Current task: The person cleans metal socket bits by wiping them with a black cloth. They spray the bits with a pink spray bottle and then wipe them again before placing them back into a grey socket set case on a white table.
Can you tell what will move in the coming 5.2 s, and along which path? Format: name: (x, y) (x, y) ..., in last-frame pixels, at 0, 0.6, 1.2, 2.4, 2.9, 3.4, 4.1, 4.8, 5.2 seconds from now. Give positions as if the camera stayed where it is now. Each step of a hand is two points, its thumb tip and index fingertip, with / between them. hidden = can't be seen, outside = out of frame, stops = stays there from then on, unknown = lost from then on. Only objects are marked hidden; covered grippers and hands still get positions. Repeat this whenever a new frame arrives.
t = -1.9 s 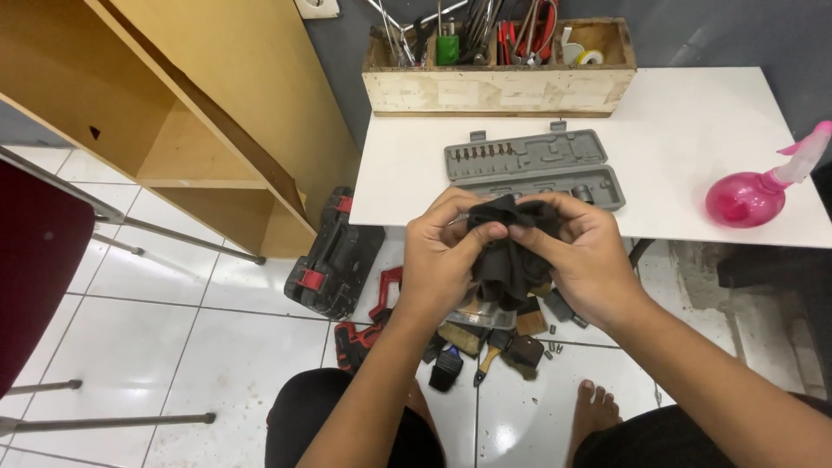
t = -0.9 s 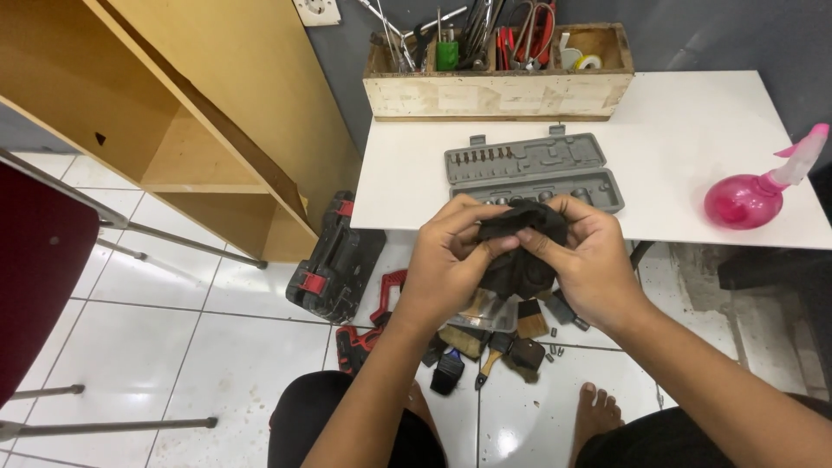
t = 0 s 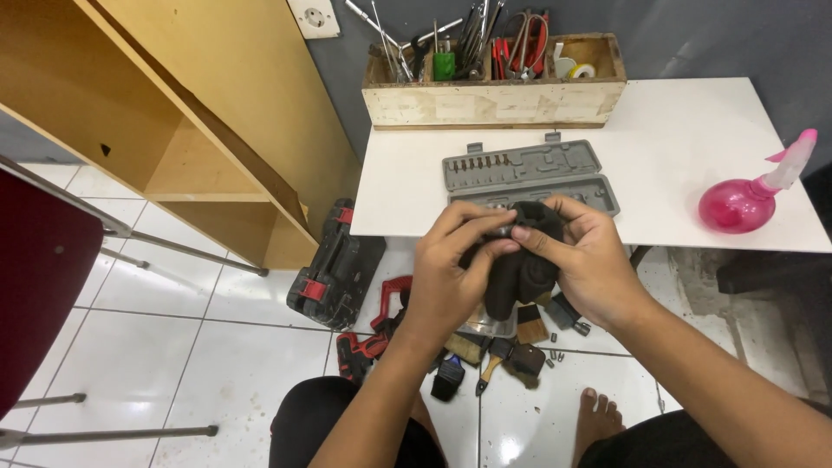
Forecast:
black cloth: (523, 257) (527, 248) (542, 226) (565, 212) (565, 213) (562, 211) (562, 211) (646, 153) (630, 181)
metal socket bit: (506, 229) (468, 218) (478, 230) (480, 228) (476, 240) (476, 243) (485, 245) (470, 201) (435, 201)
left hand: (516, 239)/(517, 211) (451, 205)/(479, 198) (464, 213)/(501, 207) (496, 251)/(473, 223) (495, 247)/(460, 255) (494, 252)/(454, 263) (500, 252)/(468, 265) (483, 209)/(460, 222) (446, 205)/(438, 200)
right hand: (512, 226)/(521, 225) (510, 243)/(513, 211) (564, 222)/(555, 187) (586, 207)/(581, 178) (584, 206)/(580, 176) (583, 206)/(577, 176) (581, 206)/(578, 179) (667, 152)/(666, 131) (620, 218)/(627, 208)

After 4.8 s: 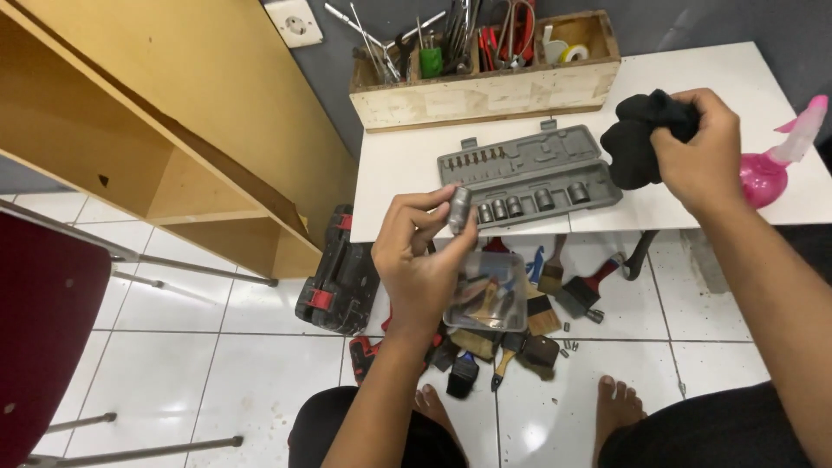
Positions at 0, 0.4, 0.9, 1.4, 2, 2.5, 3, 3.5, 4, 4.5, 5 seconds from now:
black cloth: (643, 135) (632, 163) (638, 177) stops
metal socket bit: (459, 208) (431, 204) (442, 208) (448, 214) (455, 213) (463, 208) (464, 211) (465, 211) (463, 211) (467, 207) (472, 204)
left hand: (473, 214)/(450, 230) (442, 206)/(433, 202) (455, 214)/(438, 211) (469, 225)/(442, 204) (466, 230)/(455, 204) (471, 224)/(462, 200) (471, 227)/(465, 203) (470, 227)/(465, 202) (465, 226)/(463, 202) (472, 226)/(464, 187) (480, 225)/(462, 170)
right hand: (666, 132)/(663, 110) (624, 202)/(631, 190) (508, 211)/(493, 189) (517, 212)/(501, 191) (528, 207)/(514, 192) (498, 217)/(491, 209) (510, 212)/(503, 202) (491, 211)/(481, 195) (489, 223)/(486, 217) (499, 219)/(494, 211) (481, 219)/(466, 198)

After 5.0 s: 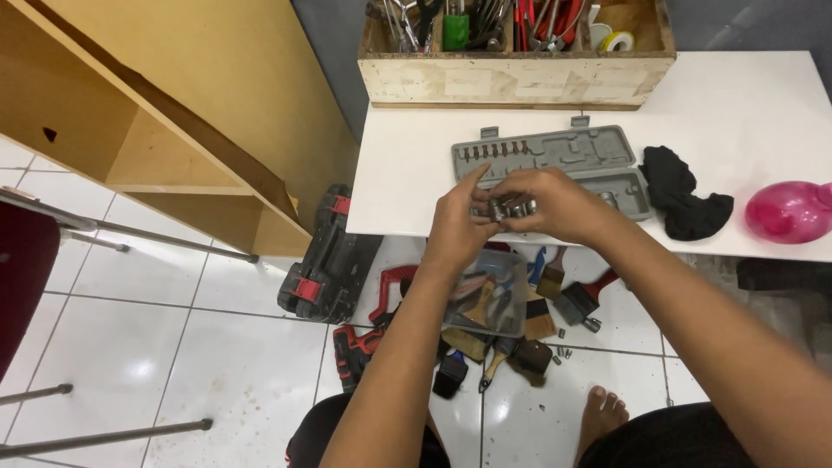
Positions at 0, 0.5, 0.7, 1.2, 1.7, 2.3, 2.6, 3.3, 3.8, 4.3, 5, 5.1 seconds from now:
left hand: (501, 233)/(488, 167) (467, 221)/(476, 182) (475, 216)/(481, 197) (468, 220)/(481, 212) (469, 218)/(481, 210) (498, 223)/(494, 209) (500, 224)/(493, 209) (475, 212)/(480, 198) (475, 216)/(477, 207) (480, 217)/(479, 208) (491, 217)/(488, 199) (498, 223)/(497, 208)
right hand: (504, 226)/(489, 201) (501, 225)/(496, 201) (508, 225)/(499, 208) (505, 222)/(497, 208) (503, 225)/(497, 214) (531, 217)/(521, 202) (525, 221)/(517, 208) (509, 225)/(500, 211) (500, 227)/(496, 213) (504, 229)/(498, 215) (508, 220)/(502, 206) (524, 204)/(516, 195)

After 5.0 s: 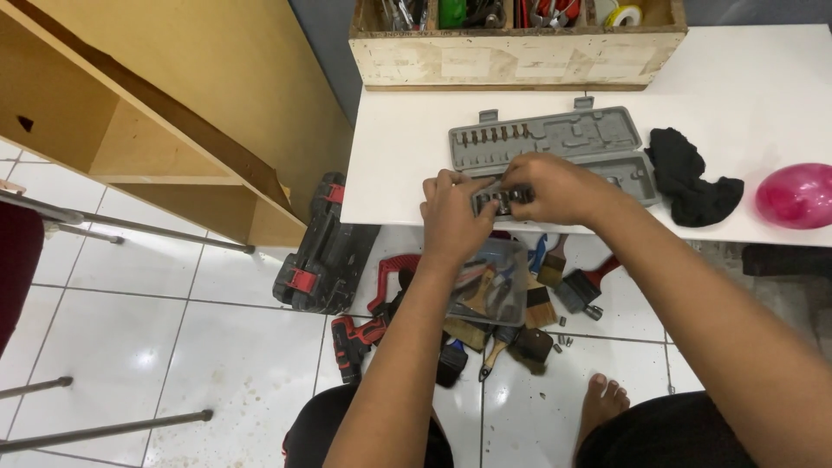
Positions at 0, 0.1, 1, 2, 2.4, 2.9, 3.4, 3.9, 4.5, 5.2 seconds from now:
metal socket bit: (593, 312) (593, 312) (593, 312) (601, 317) (594, 325) (567, 305) (586, 259) (597, 298) (540, 272) (520, 256)
left hand: (491, 204)/(488, 185) (499, 210)/(498, 194) (481, 224)/(481, 194) (556, 389)/(559, 378) (549, 377)/(549, 372) (560, 284)/(545, 284) (568, 249)/(566, 233) (595, 296)/(592, 267) (531, 264)/(545, 251) (511, 247)/(516, 238)
right hand: (509, 207)/(503, 193) (526, 190)/(517, 181) (598, 216)/(594, 209) (603, 329)/(604, 313) (592, 332)/(595, 326) (568, 315)/(569, 301) (583, 276)/(586, 246) (582, 303)/(587, 280) (572, 347)/(558, 276) (784, 207)/outside

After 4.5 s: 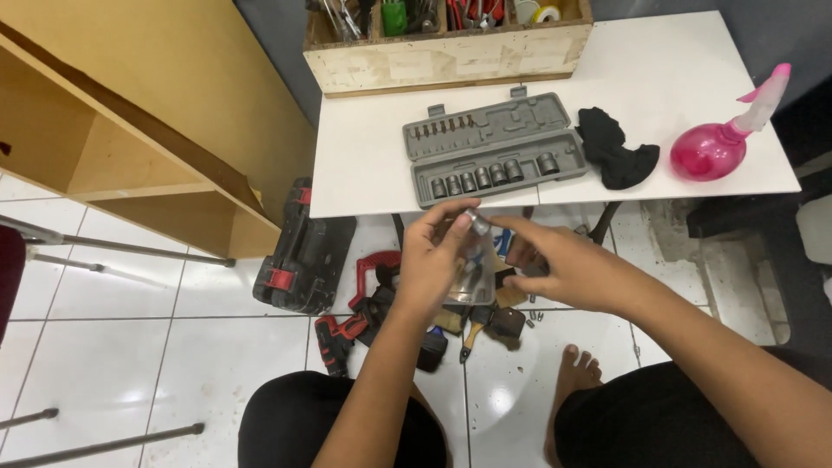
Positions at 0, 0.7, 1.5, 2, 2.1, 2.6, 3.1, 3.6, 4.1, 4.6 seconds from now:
pink spray bottle: (719, 143) (719, 143) (720, 127) (538, 267) (521, 289) (515, 300) stops
metal socket bit: (476, 222) (466, 216) (477, 215) (442, 187) (447, 189) (458, 196) (466, 199) stops
left hand: (469, 217)/(481, 204) (454, 208)/(461, 203) (473, 216)/(482, 193) (437, 186)/(441, 165) (441, 188)/(447, 167) (453, 193)/(458, 170) (464, 199)/(466, 176) (467, 201)/(471, 177) (453, 192)/(466, 178) (455, 193)/(472, 181)
right hand: (512, 287)/(496, 227) (688, 149)/(827, 103) (744, 107)/(748, 110) (531, 267)/(497, 232) (507, 286)/(478, 255) (497, 275)/(483, 277) (502, 273)/(481, 262) (494, 275)/(485, 280) (495, 271)/(489, 281) (495, 268)/(490, 278)

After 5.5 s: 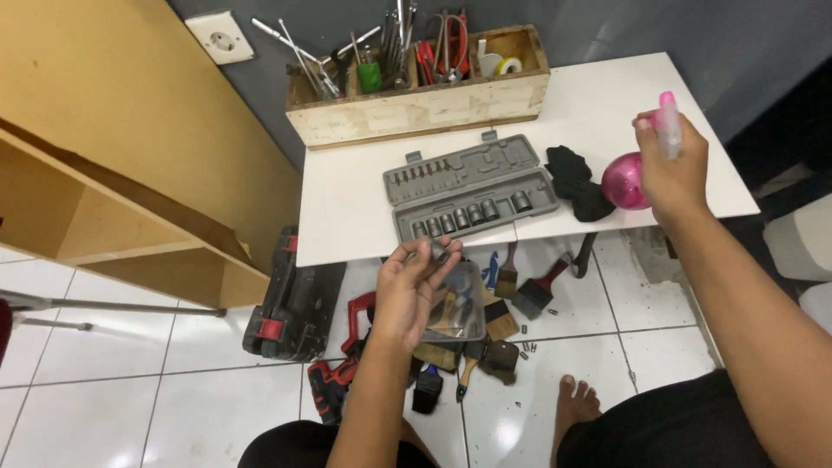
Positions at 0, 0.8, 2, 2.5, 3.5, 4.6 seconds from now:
black cloth: (577, 183) (577, 183) (570, 179) (437, 244) (450, 256) (457, 255)
pink spray bottle: (640, 169) (670, 176) (668, 183) stops
left hand: (427, 244)/(430, 245) (426, 244)/(429, 247) (434, 253)/(444, 231) (445, 256)/(444, 235) (437, 243)/(438, 238) (441, 246)/(440, 238)
right hand: (643, 121)/(634, 126) (663, 135)/(684, 137) (587, 198)/(583, 178) (441, 264)/(421, 239) (446, 241)/(450, 229) (450, 245)/(455, 230)

